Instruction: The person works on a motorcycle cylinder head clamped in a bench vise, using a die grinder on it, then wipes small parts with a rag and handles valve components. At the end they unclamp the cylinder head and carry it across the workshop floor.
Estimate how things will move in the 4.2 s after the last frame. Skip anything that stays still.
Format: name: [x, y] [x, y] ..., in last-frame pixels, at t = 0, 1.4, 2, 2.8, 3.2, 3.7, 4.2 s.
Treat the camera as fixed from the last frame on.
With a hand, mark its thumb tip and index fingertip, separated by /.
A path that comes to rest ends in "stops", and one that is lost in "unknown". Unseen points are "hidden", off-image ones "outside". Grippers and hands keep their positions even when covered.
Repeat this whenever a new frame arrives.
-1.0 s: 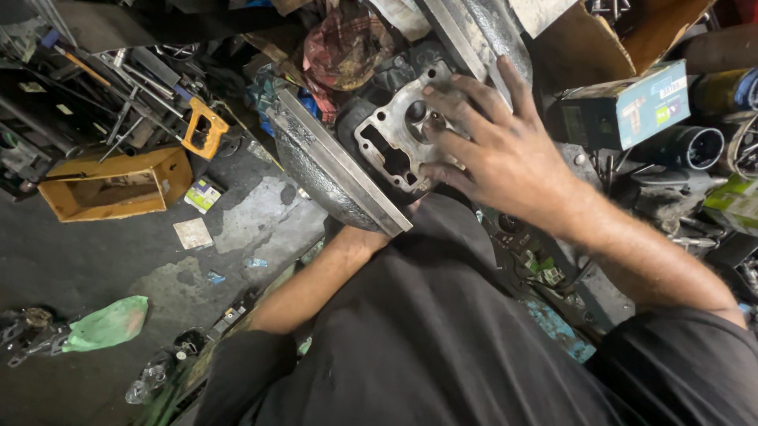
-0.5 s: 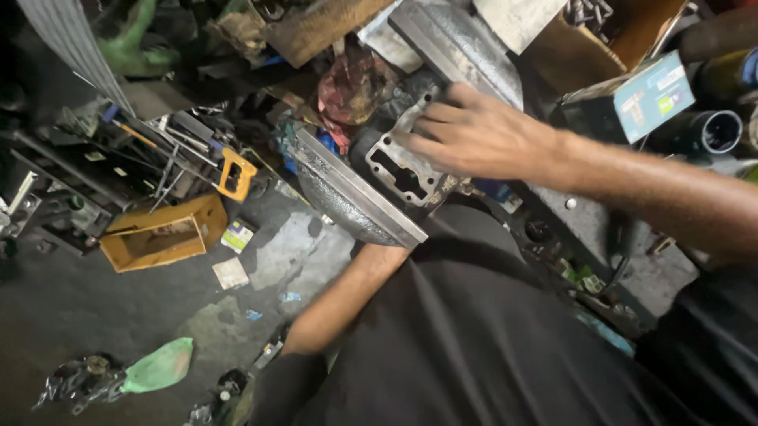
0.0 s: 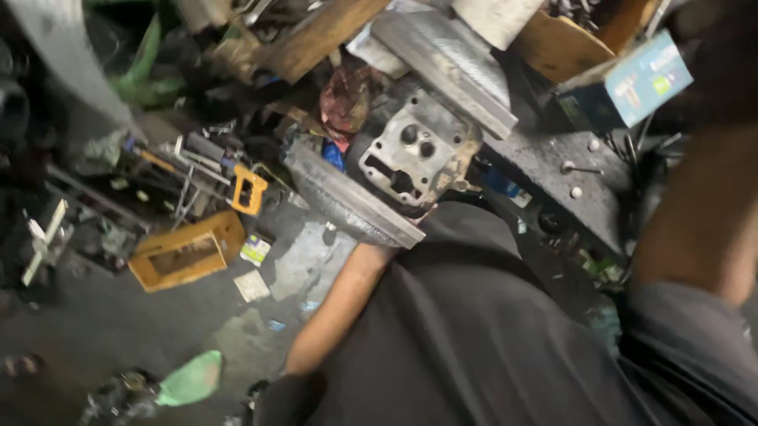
small metal valve tool with stem: hidden hidden [606, 277] [683, 253] hidden hidden hidden
left hand: [419, 187]/[431, 176] [389, 199]/[400, 193] [567, 264]/[572, 246] [662, 256]/[646, 252] [707, 250]/[704, 232] [705, 251]/[705, 242] [595, 261]/[590, 247]

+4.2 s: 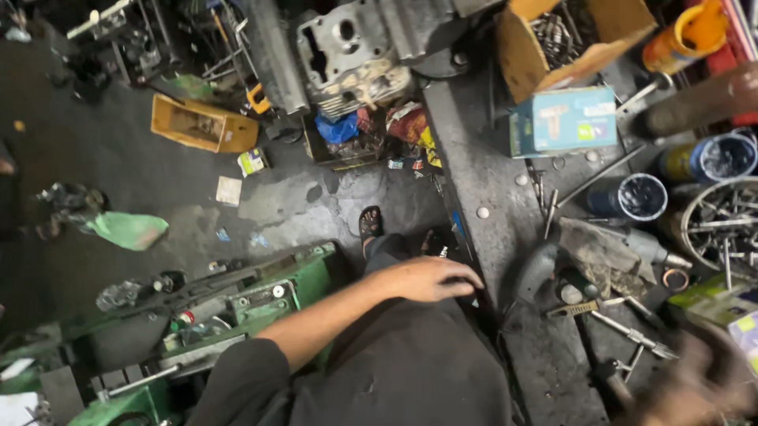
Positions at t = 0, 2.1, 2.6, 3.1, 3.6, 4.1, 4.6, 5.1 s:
motorcycle cylinder head: [352, 53] [353, 57] [356, 60] [398, 193] [373, 211] [181, 229] [0, 256] outside
steel vise handle bar: hidden [239, 117] [320, 157] [294, 134] [294, 134] [294, 134] [294, 134] hidden
left hand: [467, 289]/[476, 282] [240, 126]/[204, 79] [312, 149]/[327, 153] [321, 192]/[319, 168] [330, 250]/[304, 183] [122, 312]/[139, 251] [13, 330]/[37, 281] outside
right hand: [666, 317]/[676, 311] [386, 107]/[408, 96] [386, 108]/[402, 95] [426, 236]/[429, 204] [427, 259]/[411, 217] [276, 237]/[267, 208] [81, 238]/[86, 208] [43, 190]/[27, 176]

